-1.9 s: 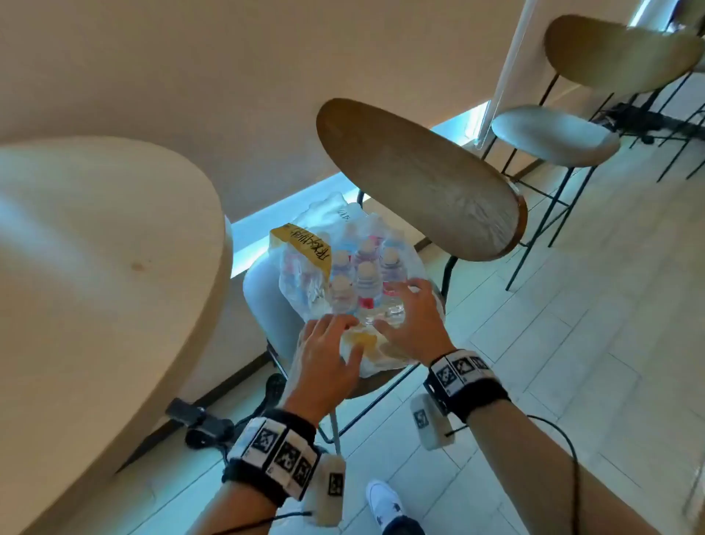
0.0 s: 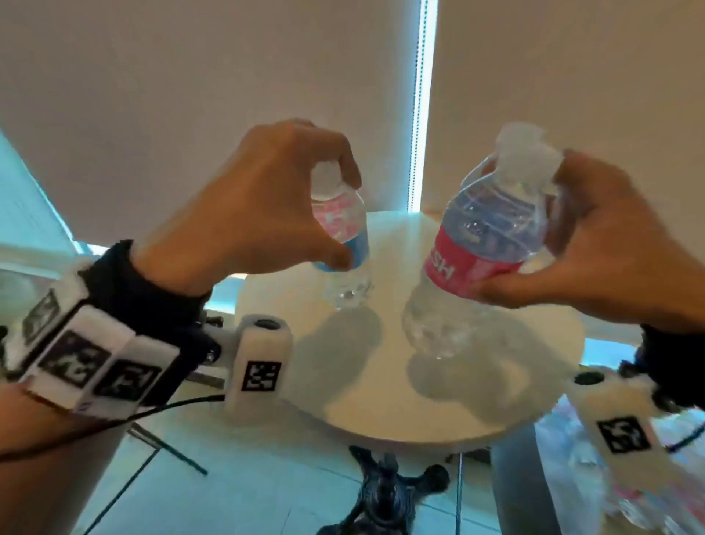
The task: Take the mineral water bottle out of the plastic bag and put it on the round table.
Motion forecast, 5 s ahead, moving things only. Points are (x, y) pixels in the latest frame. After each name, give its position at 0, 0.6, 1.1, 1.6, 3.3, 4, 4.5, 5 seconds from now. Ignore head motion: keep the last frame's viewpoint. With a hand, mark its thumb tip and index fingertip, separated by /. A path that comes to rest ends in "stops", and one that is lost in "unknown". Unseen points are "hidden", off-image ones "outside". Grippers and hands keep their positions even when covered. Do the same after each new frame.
water bottle with pink and blue label: (339, 237) (261, 246) (261, 241) (255, 215) stops
water bottle with blue and red label: (476, 254) (305, 273) (302, 275) (286, 271) stops
left hand: (357, 267)/(359, 195) (264, 257)/(274, 211) (268, 261)/(288, 184) (331, 403)/(290, 419) (632, 495)/(639, 457) unknown
right hand: (492, 317)/(482, 203) (278, 288)/(275, 224) (276, 287)/(272, 221) (480, 311)/(491, 270) (666, 503)/(699, 492) unknown

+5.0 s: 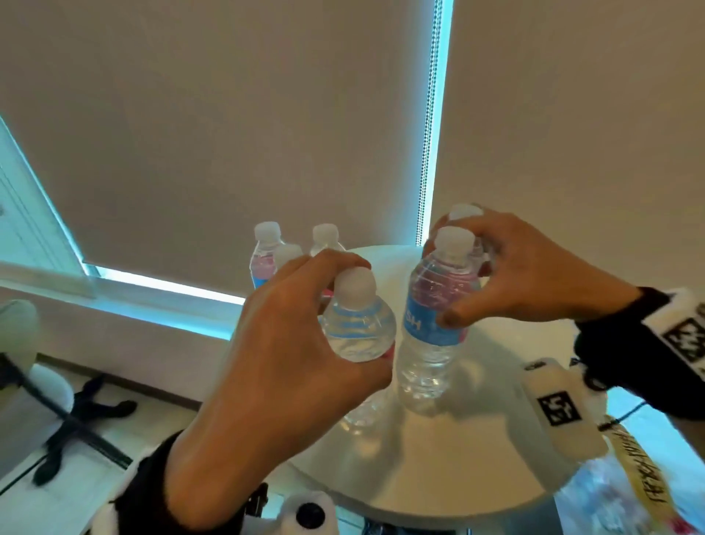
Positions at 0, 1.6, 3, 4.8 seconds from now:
water bottle with blue and red label: (358, 342) hidden hidden (380, 322)
water bottle with pink and blue label: (437, 318) hidden hidden (436, 281)
water bottle with pink and blue label: (468, 226) hidden hidden (396, 254)
left hand: (418, 370)/(384, 284) outside outside (578, 388)/(518, 340)
right hand: (444, 325)/(429, 274) outside outside (513, 291)/(523, 250)

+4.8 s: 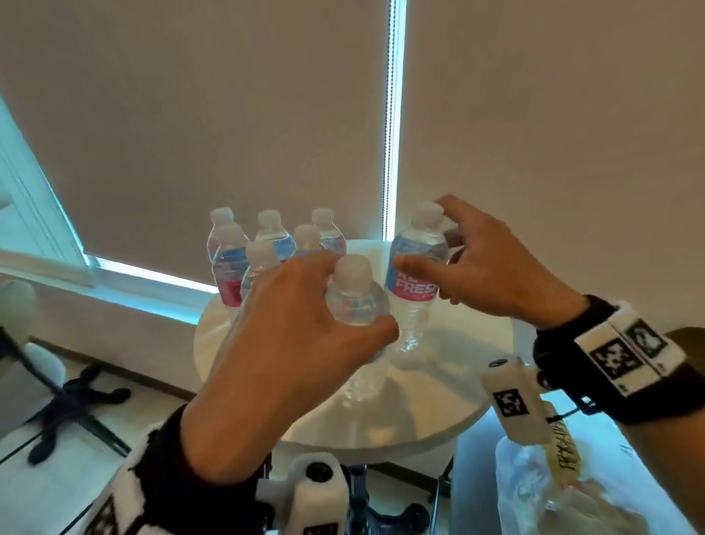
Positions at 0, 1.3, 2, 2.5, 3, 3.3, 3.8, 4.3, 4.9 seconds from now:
water bottle with blue and red label: (357, 325) (342, 320) stops
water bottle with blue and red label: (415, 276) (374, 279) stops
water bottle with pink and blue label: hidden hidden hidden hidden (544, 490) (560, 502) outside (609, 399) (431, 314)
water bottle with blue and red label: hidden hidden hidden (575, 482) (588, 507) (605, 527) outside outside (463, 282)
left hand: (402, 323)/(379, 294) (526, 513)/(498, 478) outside/(570, 521) (577, 495)/(556, 466) (561, 507)/(524, 473) (575, 514)/(546, 463) outside/(659, 518) (683, 476)/(687, 380) (467, 328)/(441, 263)
right hand: (396, 261)/(415, 231) (595, 338)/(608, 331) (572, 490)/(596, 503) (562, 488)/(567, 462) (563, 508)/(585, 475) (582, 526)/(597, 495) outside/(682, 518) outside (455, 278)/(468, 237)

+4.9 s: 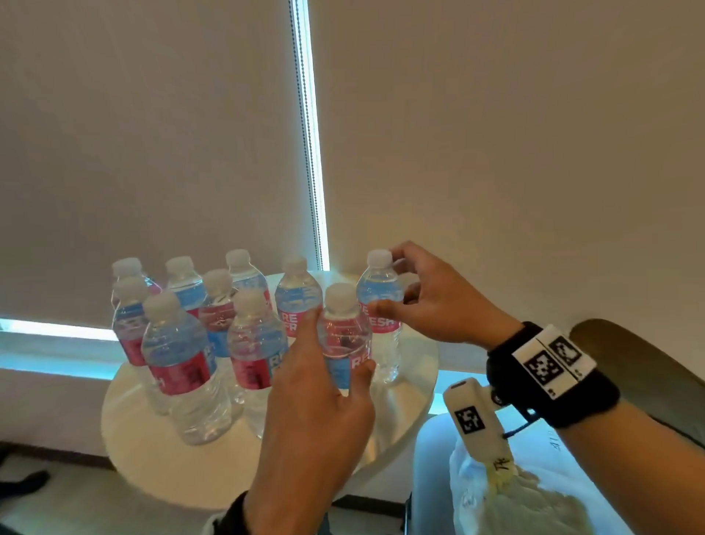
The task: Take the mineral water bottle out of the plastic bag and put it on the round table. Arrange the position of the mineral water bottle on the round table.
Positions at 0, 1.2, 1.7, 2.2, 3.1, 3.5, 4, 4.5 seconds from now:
water bottle with blue and red label: (380, 309) (362, 299) stops

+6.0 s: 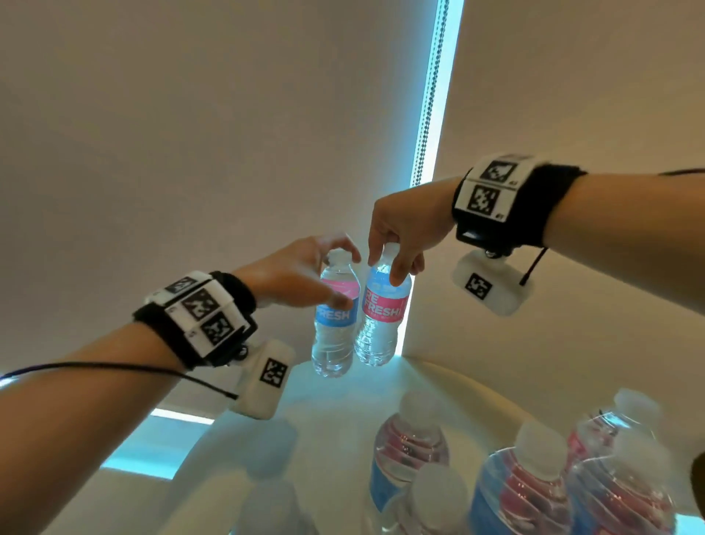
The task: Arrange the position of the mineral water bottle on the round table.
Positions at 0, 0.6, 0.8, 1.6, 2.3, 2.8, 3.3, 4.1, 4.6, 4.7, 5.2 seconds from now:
water bottle with pink and blue label: (336, 314) (355, 320) (356, 323) (445, 352) stops
water bottle with blue and red label: (384, 309) (388, 324) (390, 326) (454, 347) stops
water bottle with pink and blue label: (408, 452) (408, 452) (408, 452) (408, 452) (424, 441) (447, 372) (438, 342) (429, 334) (434, 330) (436, 329) (476, 327)
water bottle with pink and blue label: (609, 430) (609, 430) (609, 430) (609, 430) (635, 427) (538, 371) (482, 346) (467, 337) (469, 336) (469, 336) (473, 318)
left hand: (354, 306)/(363, 264) (361, 316)/(370, 285) (360, 320)/(370, 283) (410, 324)/(423, 286) (409, 467)/(465, 442) (459, 364)/(474, 336) (465, 330)/(457, 304) (452, 322)/(443, 297) (451, 317)/(445, 281) (453, 310)/(449, 274) (522, 403)/(553, 378)
right hand: (388, 282)/(367, 264) (386, 304)/(374, 289) (384, 305)/(376, 291) (550, 264)/(516, 252) (633, 492)/(592, 409) (541, 368)/(525, 320) (481, 332)/(474, 296) (461, 327)/(456, 289) (465, 332)/(462, 289) (465, 331)/(465, 284) (585, 331)/(562, 292)

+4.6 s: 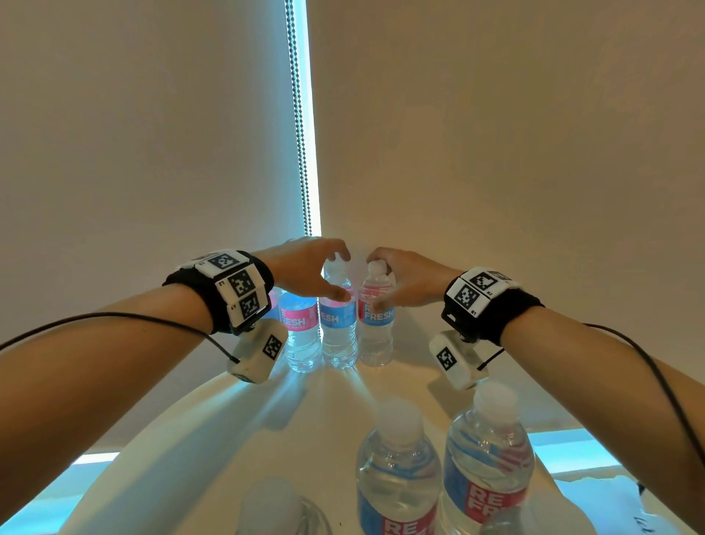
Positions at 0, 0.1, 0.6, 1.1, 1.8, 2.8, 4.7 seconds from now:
water bottle with pink and blue label: (338, 313) (337, 312) (321, 312) (321, 312) (321, 312) (321, 312) hidden
water bottle with blue and red label: (399, 474) (399, 474) (399, 474) (398, 464) (273, 365) (253, 346) (263, 338)
water bottle with blue and red label: (487, 461) (487, 461) (487, 461) (485, 453) (356, 350) (296, 342) (305, 334)
water bottle with pink and blue label: (377, 312) (376, 312) (374, 293) (374, 293) (374, 293) (374, 293) hidden
left hand: (353, 297)/(348, 260) (352, 290)/(348, 253) (378, 381)/(416, 346) (417, 496)/(427, 433) (261, 337)/(283, 316) (251, 311)/(249, 288) unknown
right hand: (373, 308)/(369, 266) (372, 308)/(370, 260) (463, 288)/(440, 254) (511, 496)/(448, 386) (348, 343)/(336, 276) (273, 339)/(277, 285) unknown

